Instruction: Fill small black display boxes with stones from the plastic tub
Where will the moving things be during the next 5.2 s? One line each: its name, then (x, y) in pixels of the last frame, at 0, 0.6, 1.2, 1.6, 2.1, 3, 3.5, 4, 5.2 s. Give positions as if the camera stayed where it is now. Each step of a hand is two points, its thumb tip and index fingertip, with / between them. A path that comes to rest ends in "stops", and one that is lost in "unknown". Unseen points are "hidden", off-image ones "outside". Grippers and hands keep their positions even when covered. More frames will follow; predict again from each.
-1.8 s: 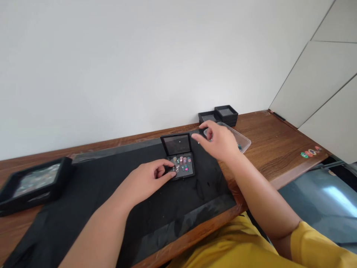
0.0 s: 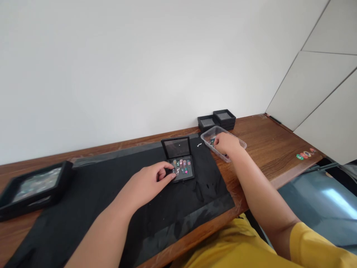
small silvery stone: hidden (207, 129) (179, 164) (176, 160) (173, 158) hidden hidden hidden hidden
left hand: (174, 173)/(172, 173) (176, 172)/(172, 173) (178, 170)/(177, 172) (171, 164)/(172, 166) (167, 162)/(170, 159) (172, 163)/(173, 155) unknown
right hand: (218, 148)/(214, 148) (207, 128)/(209, 131) (175, 160)/(182, 162) (176, 157)/(183, 160) (172, 164)/(180, 164) (172, 160)/(179, 160) (163, 168)/(175, 166) (174, 162)/(178, 164) (212, 144)/(209, 141)

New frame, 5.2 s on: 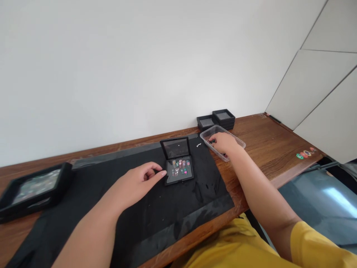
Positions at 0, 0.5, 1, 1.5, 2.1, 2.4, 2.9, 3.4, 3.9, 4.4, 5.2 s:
clear plastic tub of stones: (223, 143) (220, 143) (215, 145) stops
small pale stone: hidden hidden hidden hidden hidden hidden (204, 136) (207, 136) (207, 134) (195, 135) (175, 155)
left hand: (166, 170)/(161, 173) (166, 171)/(161, 173) (166, 171)/(162, 173) (167, 172)/(162, 173) (167, 172)/(163, 172) (166, 170)/(163, 170) (167, 171)/(164, 171) (168, 172)/(166, 172) (169, 172)/(167, 172) (181, 163)/(179, 156) (182, 159)/(176, 151)
right hand: (212, 144)/(208, 141) (210, 146)/(205, 144) (206, 149)/(201, 150) (205, 150)/(202, 151) (203, 140)/(203, 142) (205, 134)/(204, 138) (206, 136)/(207, 140) (210, 136)/(210, 140) (210, 133)/(211, 140) (197, 135)/(201, 143) (175, 156)/(183, 160)

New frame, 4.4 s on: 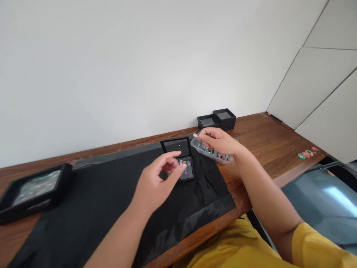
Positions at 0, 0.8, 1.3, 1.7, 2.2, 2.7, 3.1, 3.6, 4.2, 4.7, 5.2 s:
small pale stone: (196, 136) (176, 155) (176, 153) (185, 138) (207, 118) (186, 140) (178, 154) (178, 155) (172, 153) (178, 160) (186, 175)
left hand: (182, 163)/(180, 156) (183, 159)/(177, 152) (178, 158)/(173, 151) (181, 158)/(178, 154) (203, 132)/(203, 129) (188, 145)/(187, 139) (182, 158)/(180, 155) (181, 158)/(179, 160) (175, 152)/(172, 159) (178, 157)/(174, 166) (150, 144)/(152, 151)
right hand: (198, 136)/(202, 143) (176, 156)/(184, 160) (175, 155)/(183, 158) (187, 139)/(191, 147) (210, 118)/(208, 127) (189, 141)/(193, 148) (178, 155)/(185, 162) (177, 158)/(183, 164) (177, 163)/(175, 146) (173, 171)/(170, 155) (183, 188)/(184, 174)

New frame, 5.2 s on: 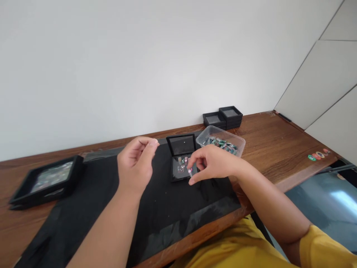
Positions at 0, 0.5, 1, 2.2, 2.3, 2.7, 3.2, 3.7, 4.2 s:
small pale stone: (190, 171) (195, 169) stops
left hand: (156, 139)/(158, 146) (160, 143)/(159, 151) (163, 146)/(163, 152) (179, 172)/(176, 169) (180, 171)/(177, 168) (181, 171)/(178, 169) (180, 170)/(179, 168) (180, 171)/(178, 167) (173, 148)/(169, 139)
right hand: (187, 184)/(189, 171) (195, 177)/(196, 167) (195, 178)/(196, 167) (197, 170)/(197, 164) (197, 170)/(197, 165) (197, 171)/(196, 166) (220, 125)/(223, 126) (219, 125)/(222, 129) (205, 129)/(207, 137)

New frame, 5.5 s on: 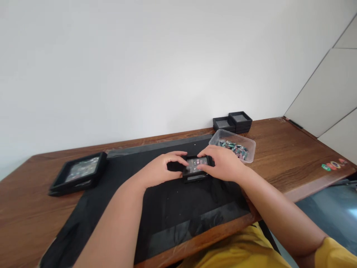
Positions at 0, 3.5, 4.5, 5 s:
right hand: (199, 166)/(197, 156) (223, 138)/(221, 135) (223, 133)/(221, 136) (230, 128)/(228, 130)

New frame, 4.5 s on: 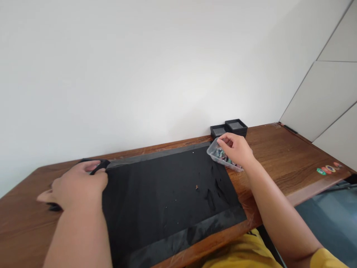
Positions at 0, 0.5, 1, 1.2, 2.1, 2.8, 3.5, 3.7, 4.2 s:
small black display box: (236, 126) (236, 126) (236, 126) (236, 126) (196, 136) (187, 155) (181, 171) (183, 171) (184, 170)
right hand: (219, 141)/(218, 143) (225, 136)/(224, 138) (252, 123)/(251, 122) (242, 125)/(252, 118) (201, 142)/(195, 129) (183, 144)/(178, 162) (176, 161)/(187, 160) (176, 163)/(186, 161) (178, 158)/(185, 165)

